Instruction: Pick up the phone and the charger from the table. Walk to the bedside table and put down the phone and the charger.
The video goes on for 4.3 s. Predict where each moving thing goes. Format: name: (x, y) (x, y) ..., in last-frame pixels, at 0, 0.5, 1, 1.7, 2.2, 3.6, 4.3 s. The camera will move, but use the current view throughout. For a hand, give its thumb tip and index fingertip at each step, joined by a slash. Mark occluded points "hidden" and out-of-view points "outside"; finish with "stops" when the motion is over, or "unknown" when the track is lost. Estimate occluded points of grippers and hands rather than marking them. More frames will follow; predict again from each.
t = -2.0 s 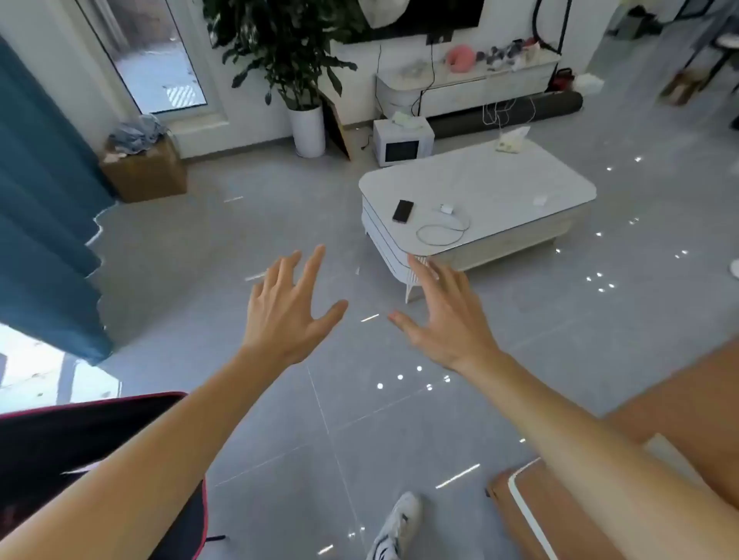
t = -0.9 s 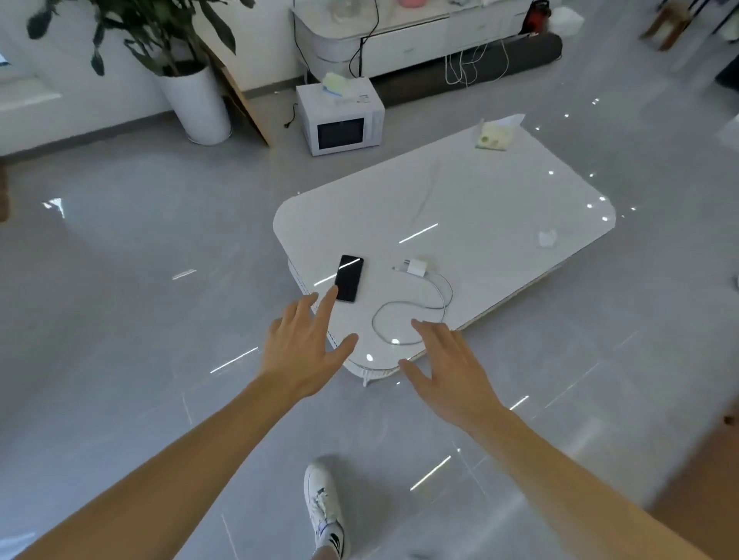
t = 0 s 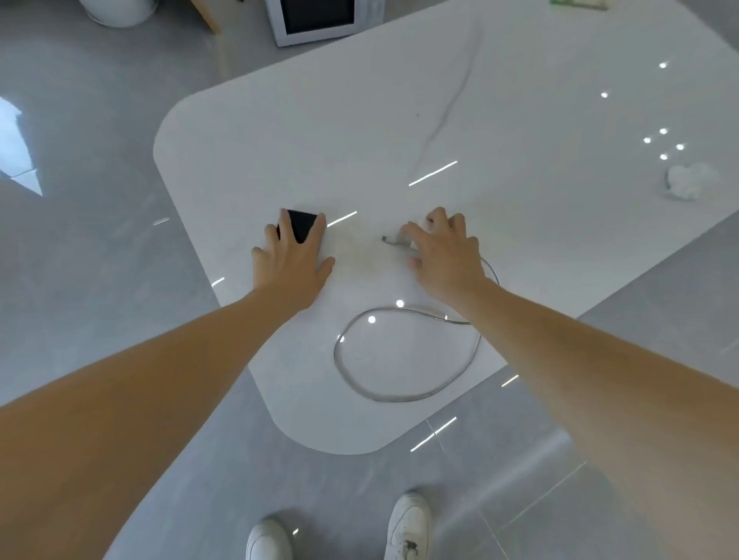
black smartphone: (299, 237) (305, 255) (306, 274) (115, 298) hidden hidden hidden
white charger with cable: (427, 230) (406, 248) (402, 254) (271, 220) hidden hidden hidden
left hand: (329, 256)/(316, 215) (321, 245)/(315, 227) (323, 262)/(316, 241) (101, 260)/(109, 209) unknown
right hand: (417, 260)/(412, 237) (417, 257)/(409, 225) (418, 260)/(413, 248) (254, 235)/(261, 208) unknown

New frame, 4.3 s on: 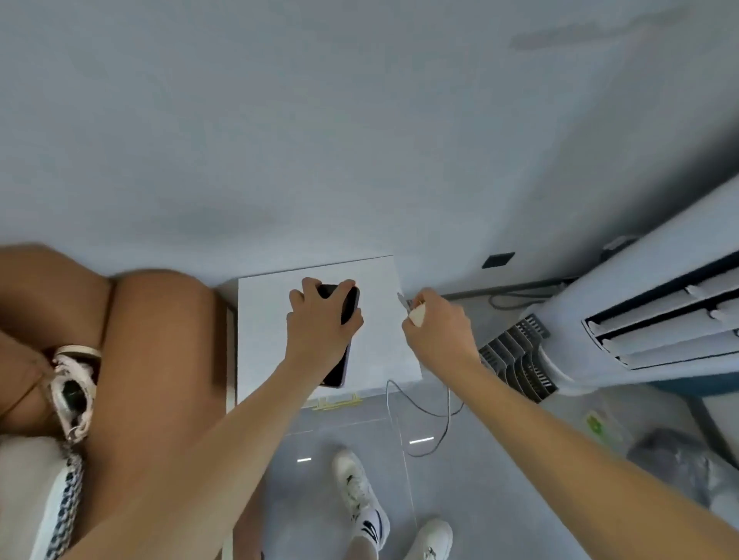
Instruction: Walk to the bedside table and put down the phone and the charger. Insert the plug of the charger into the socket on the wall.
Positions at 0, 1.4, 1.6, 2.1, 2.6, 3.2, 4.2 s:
black smartphone: (338, 333) (322, 293) stops
white charger with cable: (417, 314) (391, 279) (400, 285) (439, 302) (499, 300) (503, 283) (497, 282)
left hand: (355, 311)/(347, 285) (358, 276)/(355, 276) (381, 276)/(386, 285) (383, 297)/(386, 304) (362, 298)/(365, 309) (363, 289)/(357, 295) (368, 290)/(364, 291)
right hand: (410, 319)/(416, 309) (384, 283)/(385, 279) (392, 288)/(393, 284) (423, 304)/(434, 296) (490, 300)/(499, 294) (494, 276)/(504, 272) (494, 267)/(501, 268)

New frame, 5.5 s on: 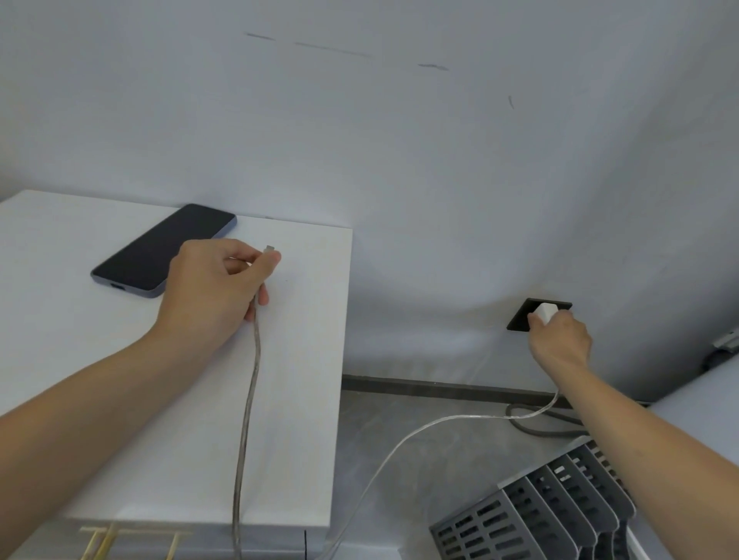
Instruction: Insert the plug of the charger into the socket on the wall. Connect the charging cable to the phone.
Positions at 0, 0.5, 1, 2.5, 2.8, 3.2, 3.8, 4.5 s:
black smartphone: (164, 248) (164, 248) (164, 248) (185, 240) (184, 251) (208, 233) (241, 238) (245, 238)
white charger with cable: (546, 313) (544, 308) (545, 310) (543, 334) (543, 332) (542, 333) (546, 334) (550, 336)
left hand: (272, 246)/(272, 272) (275, 247)/(273, 272) (273, 245)/(273, 272) (216, 241)/(164, 229) (217, 250)/(165, 240) (235, 211)/(210, 243) (244, 195)/(244, 248) (240, 193)/(239, 243)
right hand: (533, 316)/(552, 330) (531, 313)/(548, 323) (531, 313)/(556, 322) (269, 294)/(258, 307) (264, 291)/(257, 300) (244, 294)/(249, 326) (254, 290)/(257, 326) (250, 293)/(259, 327)

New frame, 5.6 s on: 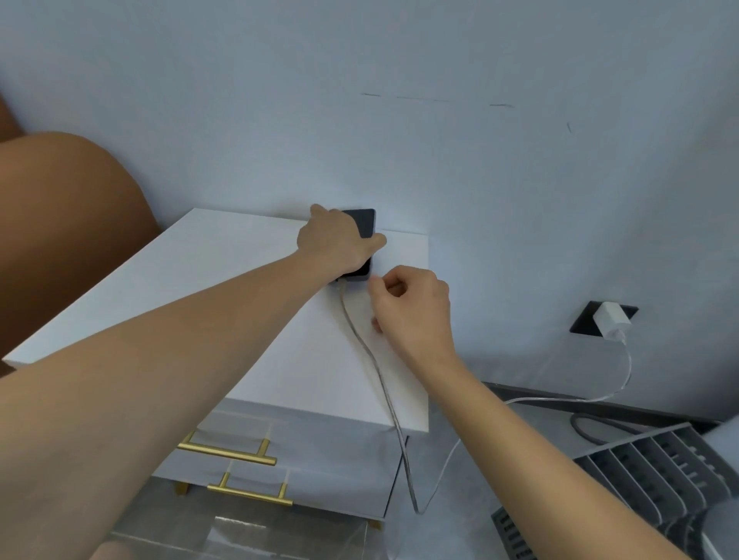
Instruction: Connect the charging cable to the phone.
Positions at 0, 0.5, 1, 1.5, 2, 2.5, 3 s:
black smartphone: (357, 245) (358, 260) (348, 260) stops
left hand: (377, 235)/(338, 234) (380, 251)/(339, 250) (324, 269)/(311, 259) (329, 278)/(310, 270) stops
right hand: (380, 281)/(379, 305) (394, 289)/(385, 305) (395, 279)/(393, 288) (391, 284)/(390, 289) stops

